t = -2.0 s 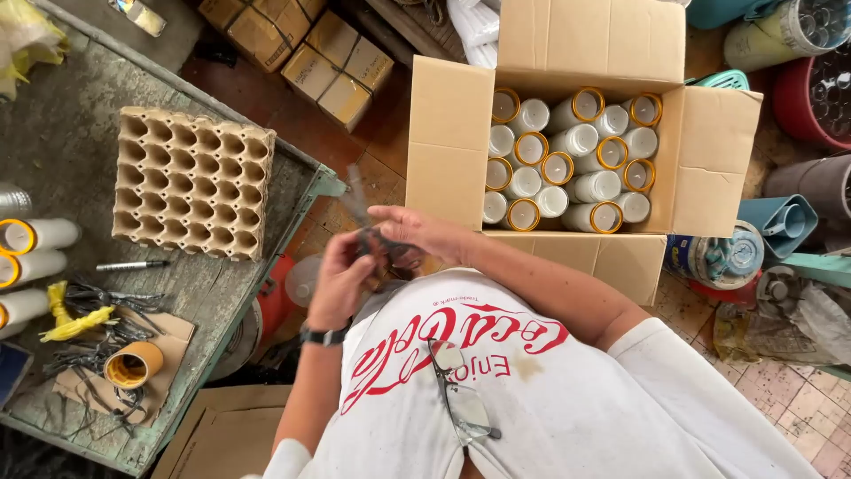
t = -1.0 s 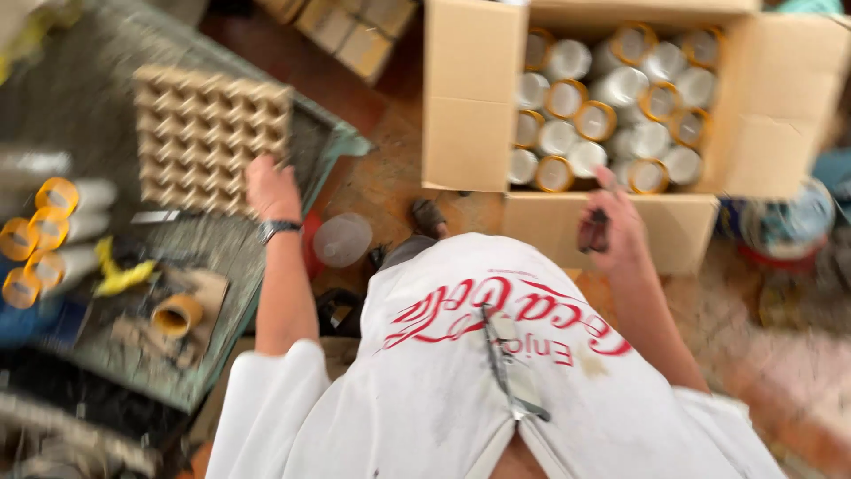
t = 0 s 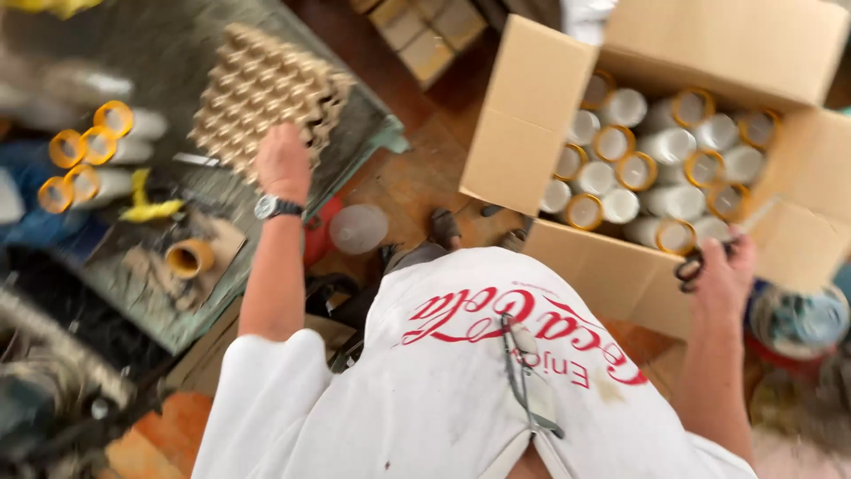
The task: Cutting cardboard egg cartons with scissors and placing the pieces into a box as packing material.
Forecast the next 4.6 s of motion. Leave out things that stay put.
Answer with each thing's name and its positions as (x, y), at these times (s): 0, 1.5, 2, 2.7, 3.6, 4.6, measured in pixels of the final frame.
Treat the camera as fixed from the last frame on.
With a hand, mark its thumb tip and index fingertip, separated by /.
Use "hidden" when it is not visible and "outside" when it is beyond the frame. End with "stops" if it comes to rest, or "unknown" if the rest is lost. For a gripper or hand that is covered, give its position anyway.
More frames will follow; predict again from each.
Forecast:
black-handled scissors: (718, 250) (710, 190) stops
cardboard egg tray: (270, 106) (262, 147) (200, 118) (208, 106) (236, 113) (134, 273)
cardboard egg tray: hidden (360, 138) (343, 137) (340, 124) (338, 122) (286, 108)
left hand: (289, 142)/(295, 142) (310, 168)/(300, 172) (260, 172)/(264, 177) (228, 125)/(222, 120) (253, 104)/(260, 114) (100, 317)/(108, 311)
right hand: (709, 241)/(727, 230) (348, 135)/(373, 100) (354, 130)/(370, 97) (330, 130)/(326, 86) (278, 145)/(279, 64) (349, 78)/(368, 63)

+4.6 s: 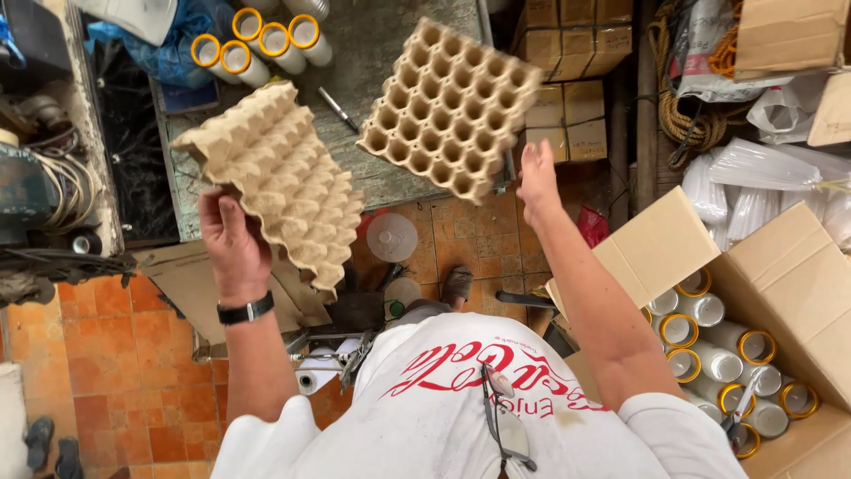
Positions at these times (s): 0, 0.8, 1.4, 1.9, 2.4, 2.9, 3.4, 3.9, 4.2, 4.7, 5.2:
black-handled scissors: (739, 415) (739, 415) (739, 415) (739, 415) (739, 415) (739, 415) (739, 415) (739, 415) (721, 405) (729, 421) outside
cardboard egg tray: (277, 180) (751, 352) (836, 467) (822, 447) (805, 436) (844, 476) (793, 463) (754, 404) (748, 373) (743, 345) (731, 332)
left hand: (223, 196)/(227, 194) (678, 464)/(679, 438) (636, 416)/(657, 414) (596, 375)/(600, 367) (601, 373)/(603, 368) (671, 367)/(683, 357) (765, 404)/(820, 387) (700, 357)/(709, 340) (697, 346)/(692, 324) (687, 321)/(676, 304) (686, 309)/(670, 296)
right hand: (529, 144)/(544, 140) outside/(739, 386) outside outside outside outside outside outside/(843, 475) (677, 419)/(721, 423) (701, 439)/(718, 432) outside/(729, 462)

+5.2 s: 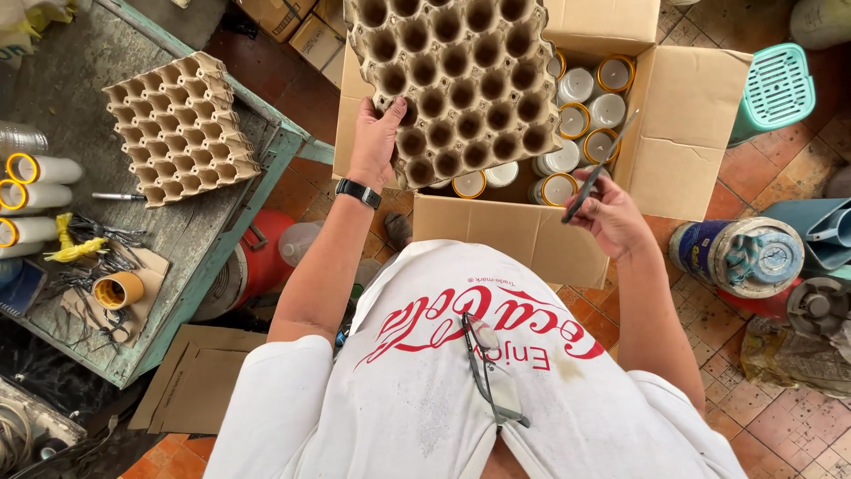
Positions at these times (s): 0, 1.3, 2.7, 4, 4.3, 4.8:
black-handled scissors: (601, 166) (519, 195) (519, 201) (520, 202) (522, 202) (528, 203)
cardboard egg tray: (455, 77) (504, 67) (503, 92) (511, 104) (514, 102) (520, 111)
left hand: (405, 94)/(393, 96) (439, 101)/(425, 94) (444, 111)/(436, 112) (450, 117)/(443, 120) (453, 116)/(447, 115) (459, 125)/(452, 125)
right hand: (580, 203)/(577, 172) (510, 213)/(503, 203) (502, 220)/(508, 218) (497, 223)/(506, 215) (500, 221)/(508, 214) (505, 220)/(511, 221)

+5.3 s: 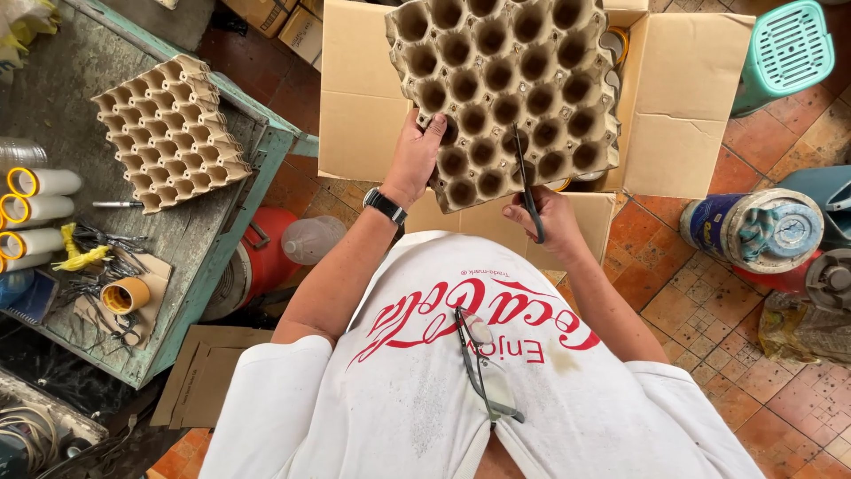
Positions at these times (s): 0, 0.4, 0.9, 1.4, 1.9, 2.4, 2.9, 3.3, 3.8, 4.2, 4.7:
black-handled scissors: (525, 188) (523, 190) (522, 192) (524, 195) (524, 195) (525, 189) (554, 165) (526, 159) (519, 175) (528, 190) (525, 178)
cardboard egg tray: (505, 93) (511, 102) (511, 109) (517, 105) (520, 117) (515, 112) (593, 88) (550, 77) (534, 99) (558, 100) (538, 81)
left hand: (443, 110)/(442, 113) (461, 116)/(455, 111) (453, 127)/(450, 120) (457, 125)/(445, 123) (460, 133)/(460, 124) (461, 136)/(458, 115) (477, 176)/(461, 174) (466, 148)/(485, 153) (478, 140)/(482, 146) (485, 160)/(476, 134) (463, 156)/(471, 151)
right hand: (506, 210)/(514, 206) (505, 216)/(517, 228) (504, 210)/(526, 237) (504, 215)/(516, 239) (513, 217)/(503, 220) (510, 212)/(530, 240) (538, 170)/(522, 205) (500, 172)/(504, 205) (509, 180)/(491, 218) (546, 174)/(494, 208) (535, 191)/(500, 197)

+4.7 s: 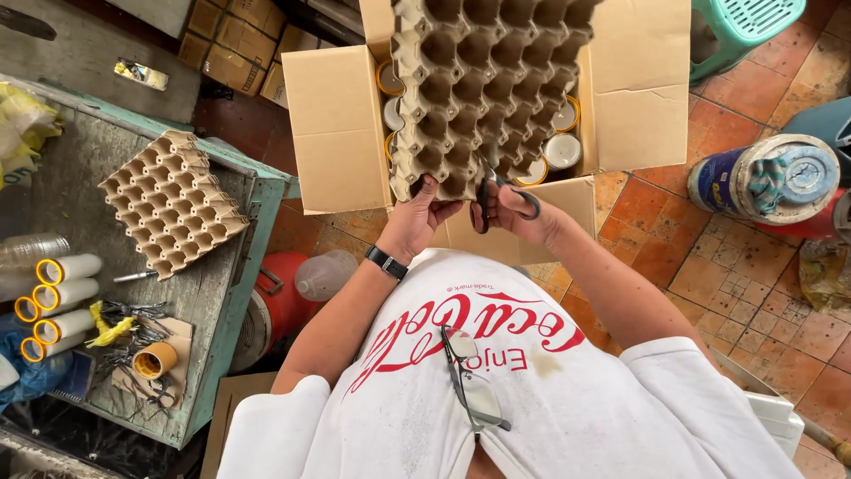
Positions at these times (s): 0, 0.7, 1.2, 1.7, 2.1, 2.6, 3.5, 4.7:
black-handled scissors: (492, 180) (484, 163) (484, 163) (491, 171) (485, 166) (496, 161) (505, 159) (507, 153)
cardboard egg tray: (485, 87) (478, 90) (467, 99) (481, 95) (470, 100) (482, 94) (505, 94) (498, 88)
left hand: (430, 171)/(439, 164) (427, 171)/(450, 184) (430, 170)/(453, 182) (437, 173)/(444, 176) (435, 174)/(446, 179) (443, 172)/(450, 171) (449, 181)/(452, 177) (427, 192)/(382, 153)
right hand: (502, 190)/(473, 202) (473, 172)/(473, 182) (474, 179)/(481, 193) (486, 178)/(484, 198) (468, 180)/(478, 195) (490, 167)/(481, 185) (505, 154)/(485, 197) (480, 178)/(503, 192)

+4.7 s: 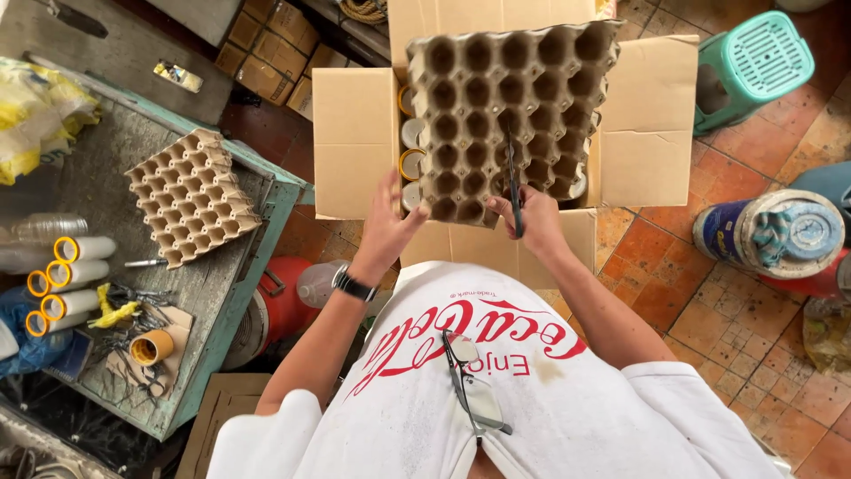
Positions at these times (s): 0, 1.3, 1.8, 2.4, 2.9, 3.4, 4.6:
black-handled scissors: (513, 180) (496, 191) (494, 194) (494, 191) (498, 192) (495, 196) (502, 191)
cardboard egg tray: (509, 120) (480, 147) (485, 148) (486, 147) (491, 153) (491, 155) (493, 163)
left hand: (434, 209)/(396, 170) (437, 168)/(428, 157) (429, 175)/(424, 171) (434, 167)/(419, 164) (435, 171)/(423, 164) (431, 173)/(427, 173) (448, 176)/(439, 168)
right hand: (486, 201)/(507, 216) (475, 211)/(494, 220) (479, 219)/(494, 221) (476, 209)/(492, 219) (483, 200)/(488, 218) (471, 217)/(488, 217) (490, 202)/(499, 222)

